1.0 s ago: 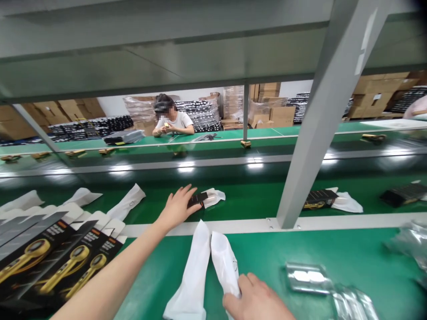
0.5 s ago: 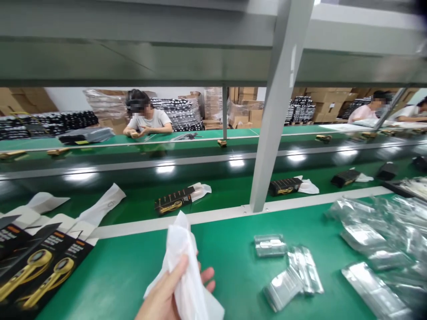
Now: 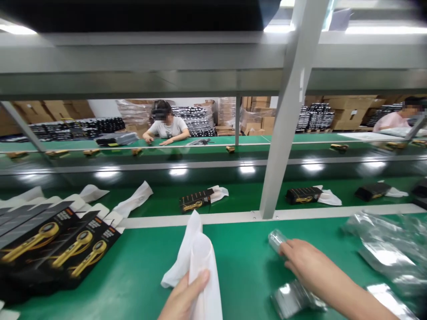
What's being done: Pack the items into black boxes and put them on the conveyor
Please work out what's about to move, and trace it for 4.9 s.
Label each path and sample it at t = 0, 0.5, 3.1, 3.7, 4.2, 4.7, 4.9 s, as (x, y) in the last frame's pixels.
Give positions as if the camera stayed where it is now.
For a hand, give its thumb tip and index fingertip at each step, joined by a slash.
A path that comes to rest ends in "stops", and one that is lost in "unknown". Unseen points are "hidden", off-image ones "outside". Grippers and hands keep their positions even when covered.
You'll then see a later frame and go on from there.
black product box: hidden hidden hidden hidden (174, 230) (177, 194) (178, 194)
item in white sleeve: hidden (215, 281) (238, 296) (225, 246) (217, 217) (191, 189) (200, 186)
item in white sleeve: (135, 199) (135, 199) (135, 199) (135, 199) (135, 199) (200, 191) (208, 184)
clear plastic tray: (279, 243) (279, 252) (233, 296) (217, 246) (208, 218) hidden hidden
right hand: (294, 260)/(286, 262) (295, 251)/(296, 257) (244, 293)/(236, 296) unknown

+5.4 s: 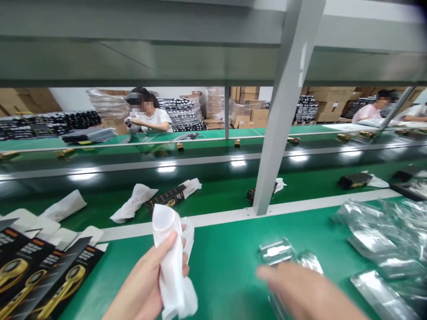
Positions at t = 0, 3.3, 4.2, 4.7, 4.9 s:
black product box: hidden (144, 296) (169, 203) stops
item in white sleeve: (171, 260) (187, 272) (196, 201) stops
item in white sleeve: (133, 203) (133, 203) (192, 188) (166, 251) (183, 270)
clear plastic tray: (277, 252) (202, 273) hidden hidden hidden
left hand: (183, 235)/(187, 231) outside/(159, 283) (169, 193)/(178, 199) (164, 228)/(173, 225) (182, 249)/(189, 246)
right hand: (284, 272)/(270, 267) (193, 295)/(188, 271) (202, 193)/(194, 192) unknown

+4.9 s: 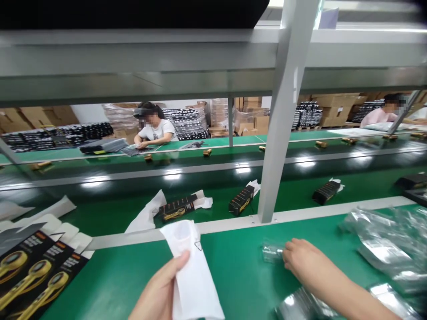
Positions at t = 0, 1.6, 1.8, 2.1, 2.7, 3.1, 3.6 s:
black product box: hidden outside outside (6, 260) (18, 256) (136, 280) (176, 304)
item in white sleeve: (192, 271) (162, 260) (181, 270) (206, 282) (231, 288) (221, 279) (215, 275)
clear plastic tray: (274, 253) (191, 267) (202, 278) (219, 297) (245, 260) (227, 280) (228, 299)
left hand: (190, 251)/(197, 250) (160, 282)/(177, 245) (127, 252)/(131, 230) (55, 255)/(37, 243) (43, 256)/(33, 233) (141, 289)/(143, 253) outside/(185, 284)

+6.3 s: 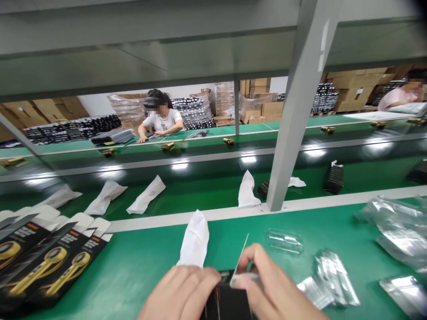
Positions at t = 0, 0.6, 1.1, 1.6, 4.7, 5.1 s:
black product box: (227, 299) (262, 182) stops
black product box: hidden hidden hidden hidden (192, 260) (183, 188)
item in white sleeve: (248, 190) (248, 190) (239, 184) (218, 243) (230, 247) (200, 180)
item in white sleeve: (147, 195) (147, 195) (147, 195) (147, 195) (147, 195) (211, 185)
clear plastic tray: (284, 241) (274, 239) (277, 235) (265, 238) (224, 248) hidden
right hand: (244, 270)/(242, 270) (284, 240)/(274, 236) (292, 221)/(274, 211) (270, 245)/(259, 225) (232, 238)/(222, 227) (208, 201)/(209, 192)

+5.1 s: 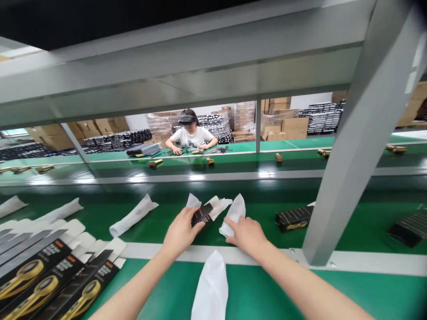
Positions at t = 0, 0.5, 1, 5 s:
black product box: (202, 213) (217, 222) stops
item in white sleeve: (221, 206) (231, 209) stops
item in white sleeve: (234, 215) (255, 240) outside outside
left hand: (202, 221)/(200, 210) (236, 227)/(244, 234) (228, 303)/(230, 284) unknown
right hand: (229, 233)/(230, 221) (272, 264)/(255, 257) outside outside

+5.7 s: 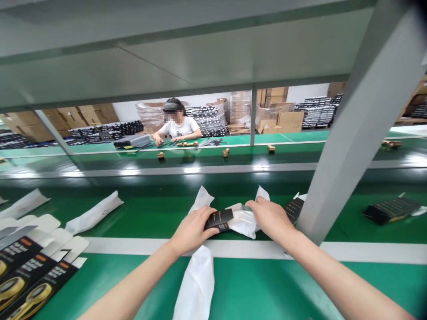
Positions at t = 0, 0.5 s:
black product box: (219, 220) (228, 228)
item in white sleeve: (243, 221) (248, 229)
left hand: (219, 230)/(219, 215) (230, 239)/(227, 221)

